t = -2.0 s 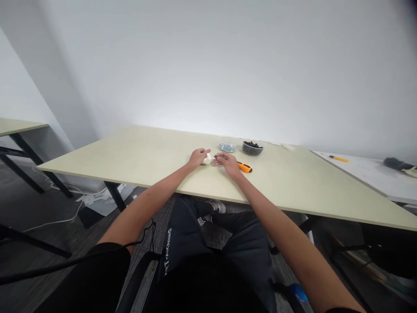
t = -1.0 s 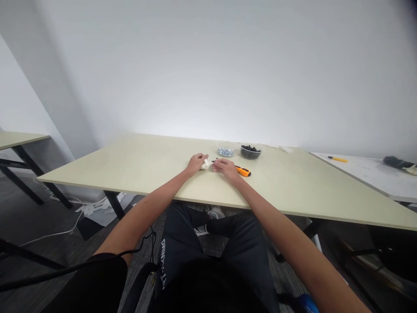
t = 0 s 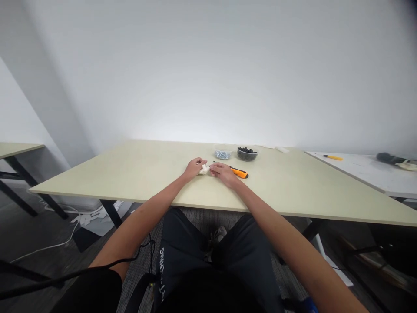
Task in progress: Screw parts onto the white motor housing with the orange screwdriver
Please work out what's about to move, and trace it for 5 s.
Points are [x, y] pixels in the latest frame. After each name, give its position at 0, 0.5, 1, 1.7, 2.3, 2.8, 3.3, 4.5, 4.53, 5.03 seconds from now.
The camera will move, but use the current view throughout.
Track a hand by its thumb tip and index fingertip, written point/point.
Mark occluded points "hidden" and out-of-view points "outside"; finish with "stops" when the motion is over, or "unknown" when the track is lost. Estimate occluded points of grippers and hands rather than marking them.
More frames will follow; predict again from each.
left hand: [207, 161]/[204, 167] [208, 162]/[205, 167] [208, 167]/[217, 159] [206, 167]/[218, 160] [206, 167]/[218, 161] [206, 167]/[219, 162] [206, 167]/[219, 164] [207, 167]/[217, 162] [207, 166]/[216, 162] [205, 164]/[208, 162]
right hand: [211, 167]/[211, 168] [210, 168]/[211, 170] [217, 159]/[216, 159] [218, 159]/[220, 159] [219, 159]/[220, 161] [219, 162]/[221, 163] [219, 163]/[221, 163] [219, 162]/[220, 162] stops

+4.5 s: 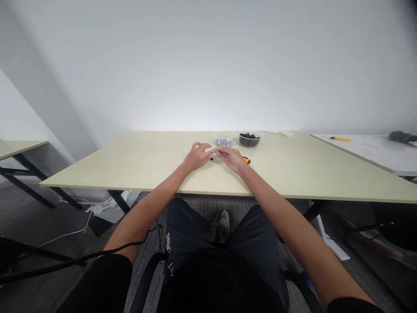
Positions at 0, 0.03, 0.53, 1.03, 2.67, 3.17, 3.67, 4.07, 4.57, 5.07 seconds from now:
orange screwdriver: [242, 158] [242, 158] [242, 158] [229, 148] hidden hidden [232, 152] [231, 154] stops
white motor housing: hidden hidden [204, 160] [209, 157] [207, 153] stops
left hand: [208, 154]/[218, 149] [208, 154]/[217, 149] [206, 152]/[209, 150] [210, 148]/[208, 152] [208, 144]/[207, 148] stops
right hand: [219, 149]/[220, 149] [219, 149]/[220, 149] [217, 149]/[218, 151] [228, 158]/[231, 155] unknown

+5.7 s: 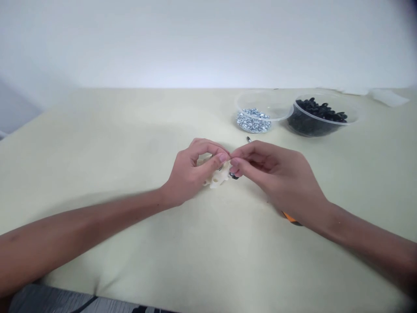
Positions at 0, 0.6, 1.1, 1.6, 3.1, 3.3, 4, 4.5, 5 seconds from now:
white motor housing: [218, 175] [218, 174] [218, 174] [217, 174] [217, 166] stops
left hand: [229, 156]/[229, 161] [229, 158]/[231, 163] [230, 158]/[230, 164] [230, 158]/[231, 163] [230, 165]/[229, 167] [218, 173]/[216, 171] [218, 173]/[225, 173] [216, 175]/[231, 180] [215, 184]/[231, 188]
right hand: [236, 158]/[232, 164] [234, 162]/[236, 167] [235, 163]/[239, 169] [235, 163]/[238, 169] [241, 155]/[234, 167] [242, 164]/[235, 166] [243, 172]/[240, 173] [243, 172]/[238, 176] [243, 179]/[239, 186]

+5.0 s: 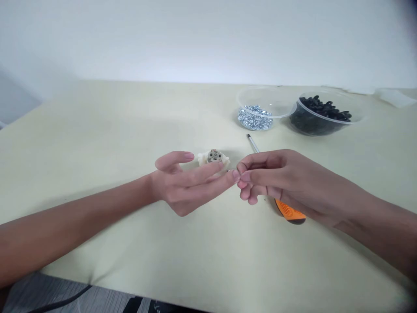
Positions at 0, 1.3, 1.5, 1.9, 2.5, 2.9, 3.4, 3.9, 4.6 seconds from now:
left hand: [213, 181]/[229, 185] [216, 177]/[235, 186] [218, 175]/[233, 181] [217, 174]/[234, 184] [216, 174]/[232, 183] [219, 165]/[207, 163] [219, 158]/[206, 158] [253, 196]/[244, 214] [256, 201]/[227, 240]
right hand: [241, 176]/[236, 183] [240, 173]/[237, 182] [240, 174]/[237, 181] [241, 175]/[239, 184] [242, 173]/[240, 175] [251, 161]/[250, 163] [298, 158]/[294, 157] [308, 158]/[306, 160] [308, 159]/[306, 163]

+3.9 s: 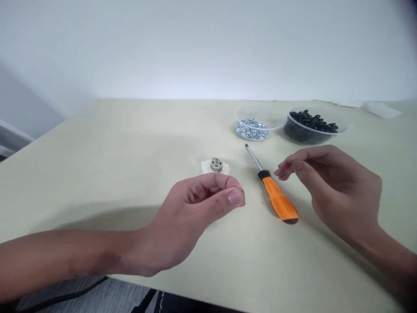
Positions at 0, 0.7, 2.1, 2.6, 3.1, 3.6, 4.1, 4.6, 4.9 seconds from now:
left hand: [242, 189]/[237, 204] [245, 194]/[224, 224] [248, 201]/[245, 225] [248, 219]/[243, 233] [246, 216]/[240, 231] [249, 231]/[248, 239] [248, 229]/[243, 239] stops
right hand: [291, 163]/[291, 165] [291, 164]/[291, 168] [271, 207]/[261, 193] [269, 232]/[247, 228] [265, 229]/[247, 228] [263, 236]/[258, 243] [259, 239]/[254, 241] stops

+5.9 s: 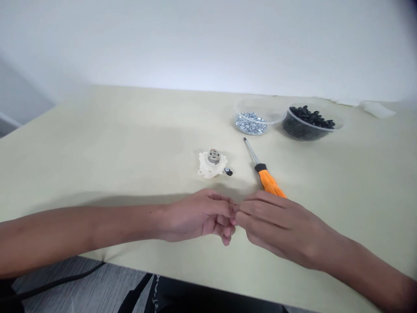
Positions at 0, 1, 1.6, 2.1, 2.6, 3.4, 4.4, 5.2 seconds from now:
left hand: [238, 219]/[236, 225] [242, 205]/[237, 218] [241, 209]/[237, 221] [240, 210]/[238, 221] [239, 210]/[237, 222] [239, 216]/[238, 225] [237, 220]/[239, 229] [234, 225]/[236, 234]
right hand: [248, 226]/[235, 224] [254, 213]/[242, 213] [250, 215]/[246, 219] [248, 214]/[245, 220] [247, 215]/[246, 223] [250, 220]/[248, 229] [250, 224]/[244, 228] [247, 228]/[243, 234]

